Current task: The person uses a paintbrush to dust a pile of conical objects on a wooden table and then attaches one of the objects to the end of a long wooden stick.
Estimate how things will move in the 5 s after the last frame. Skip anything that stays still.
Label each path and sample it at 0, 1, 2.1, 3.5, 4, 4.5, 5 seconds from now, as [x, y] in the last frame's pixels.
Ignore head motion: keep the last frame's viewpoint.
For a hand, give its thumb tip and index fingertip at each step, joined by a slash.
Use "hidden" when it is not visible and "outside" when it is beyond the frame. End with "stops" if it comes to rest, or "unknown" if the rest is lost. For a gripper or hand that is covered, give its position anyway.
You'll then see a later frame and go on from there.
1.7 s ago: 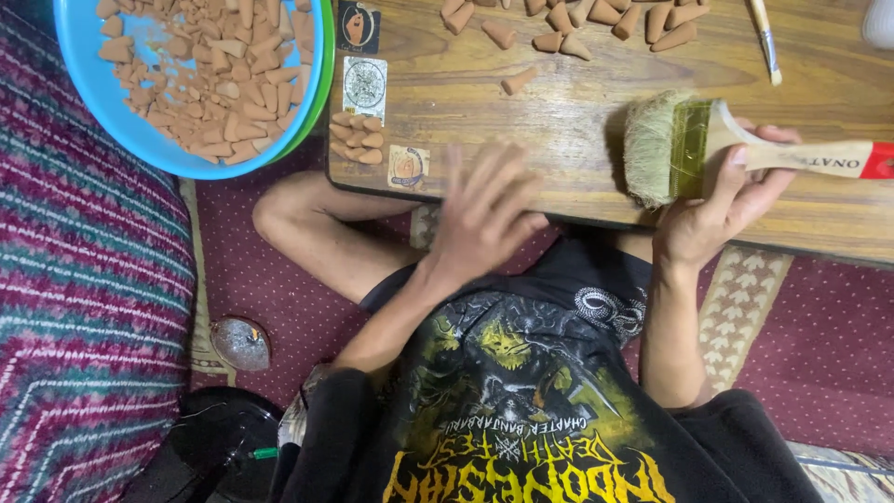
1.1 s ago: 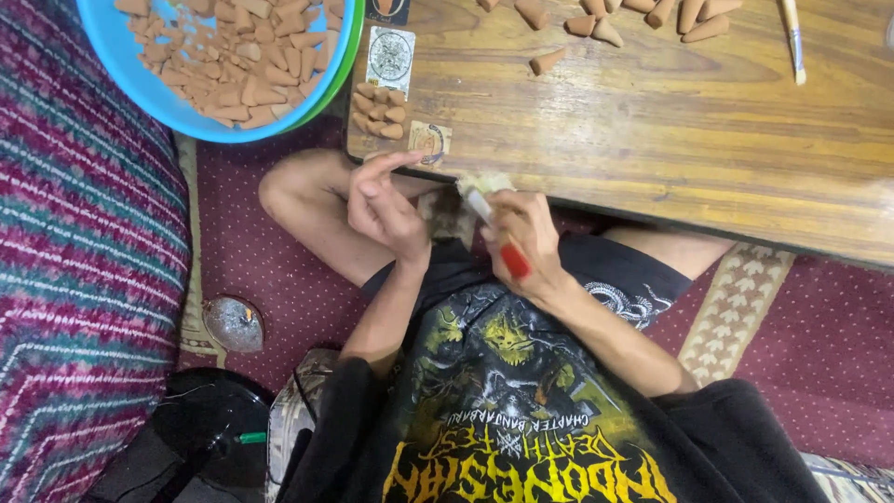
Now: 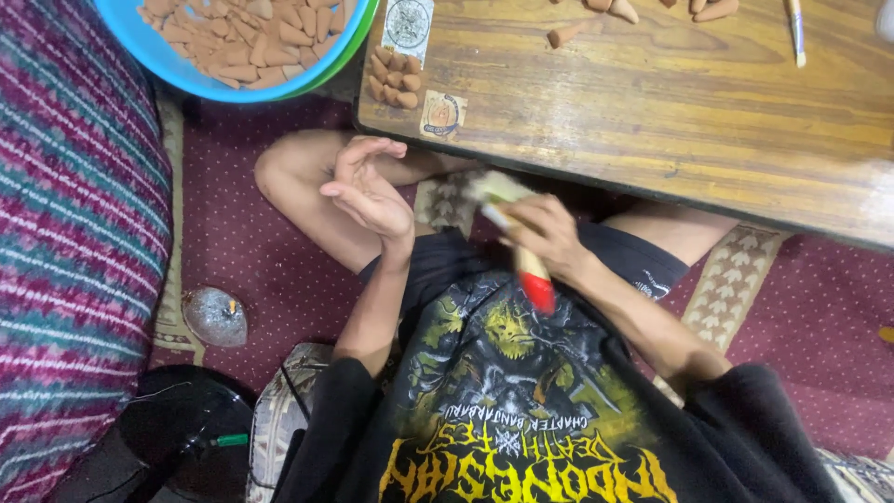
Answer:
wide paintbrush with red-tipped handle: [514, 238] [601, 166] [571, 248] [620, 250] [524, 238] [489, 176] [526, 167]
left hand: [320, 187]/[388, 140] [592, 169]/[607, 146] [559, 233]/[579, 229] [615, 230]/[635, 226] [518, 212]/[535, 206] [479, 168]/[497, 147] [495, 147]/[525, 135]
right hand: [499, 238]/[505, 231] [635, 169]/[642, 142] [893, 195]/[879, 160] outside outside [839, 122]/[816, 93] [828, 118]/[805, 94]

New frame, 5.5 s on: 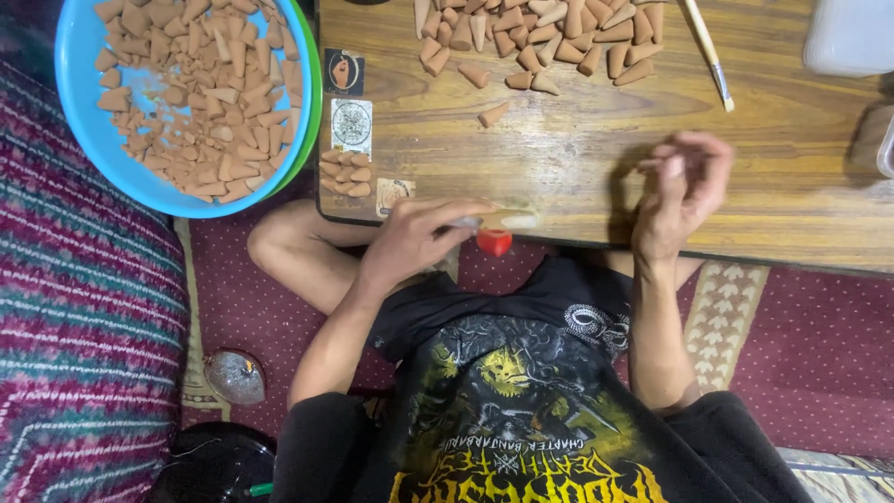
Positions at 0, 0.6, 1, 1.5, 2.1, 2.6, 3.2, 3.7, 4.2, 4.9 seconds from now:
wide paintbrush with red-tipped handle: [494, 226] [706, 165] [789, 176] [789, 187] stops
long thin wooden stick brush: [700, 31] [700, 31] [700, 31] [700, 31] [700, 31] [700, 31] [700, 31] outside outside [725, 46]
pale tan incense cone: [545, 84] [545, 84] [545, 84] [545, 84] [545, 84] [545, 84] [520, 127] [502, 124] [495, 92] [505, 114]
left hand: [477, 227]/[491, 208] [638, 184]/[645, 146] [715, 187]/[725, 170] [707, 178]/[714, 164] [576, 154]/[541, 102] [468, 113]/[462, 94] [510, 145]/[510, 126] [503, 146]/[508, 126] [503, 125]/[493, 82] [503, 134]/[495, 120]
right hand: [671, 163]/[676, 142] [739, 210]/[748, 185] [833, 226]/[847, 205] [840, 224]/[864, 226] [619, 151]/[610, 139] [543, 100]/[551, 81] [524, 144]/[526, 128] [673, 78]/[690, 56] [638, 95]/[660, 61] [539, 101]/[550, 94]

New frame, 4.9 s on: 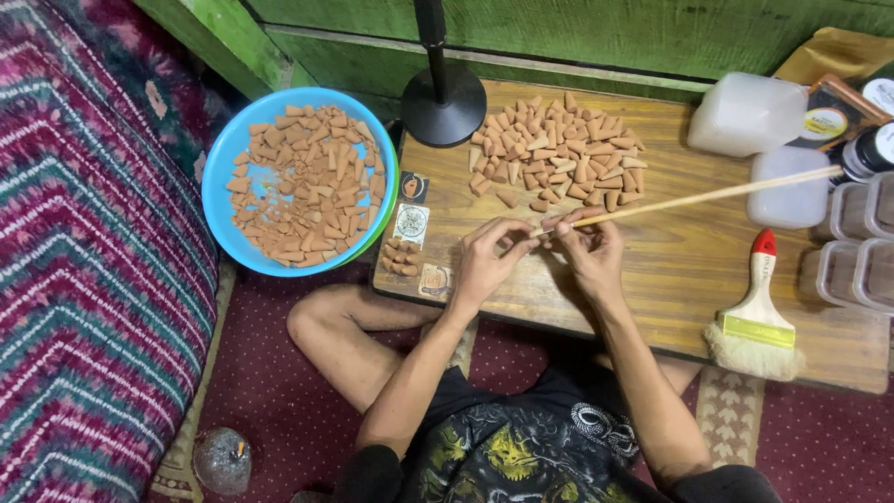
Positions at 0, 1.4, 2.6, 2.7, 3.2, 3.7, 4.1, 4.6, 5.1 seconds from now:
long thin wooden stick brush: [687, 201] [676, 221] [716, 206] [711, 169] [487, 178] [584, 147] [693, 247] [699, 244] [689, 254]
reddish-brown incense cone: hidden hidden hidden [523, 225] [520, 228] [540, 205] stops
pale tan incense cone: [532, 233] [528, 246] [508, 226] [506, 224] [467, 212] [485, 216] [520, 246] [530, 274] [522, 279]
left hand: [533, 244]/[528, 234] [528, 245]/[531, 239] [522, 230]/[527, 218] [509, 223]/[508, 210] [474, 213]/[463, 204] [486, 215]/[481, 205] [517, 249]/[513, 237] [527, 280]/[524, 272] [526, 285]/[521, 279]
right hand: [561, 225]/[568, 221] [554, 237]/[566, 233] [584, 217]/[594, 208] [605, 215]/[600, 204] [533, 243]/[531, 229] [562, 205]/[573, 186] [588, 230]/[582, 239] [559, 255]/[565, 257] [550, 265]/[554, 271]

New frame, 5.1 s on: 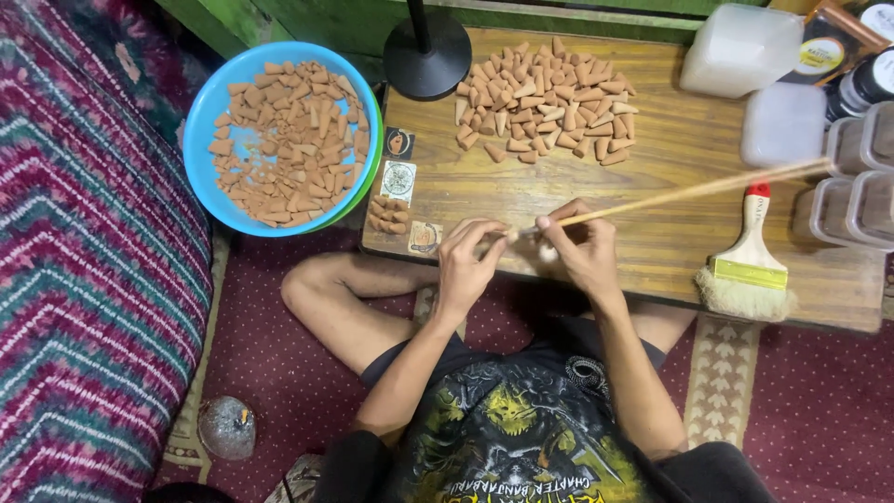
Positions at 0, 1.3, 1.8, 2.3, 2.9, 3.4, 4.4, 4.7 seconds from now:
long thin wooden stick brush: [673, 197] [653, 212] [651, 202] [663, 203] [677, 200] [662, 191] stops
pale tan incense cone: [508, 235] [500, 222] [506, 220] [514, 212] stops
left hand: [510, 238]/[505, 232] [499, 225]/[493, 221] [507, 221]/[500, 223] [505, 215]/[510, 201] stops
right hand: [533, 215]/[537, 221] [543, 209]/[548, 212] [546, 201]/[549, 204] [545, 207]/[553, 206] [544, 196]/[550, 198] [545, 192]/[550, 191] [537, 209]/[544, 198] [533, 212]/[541, 204]

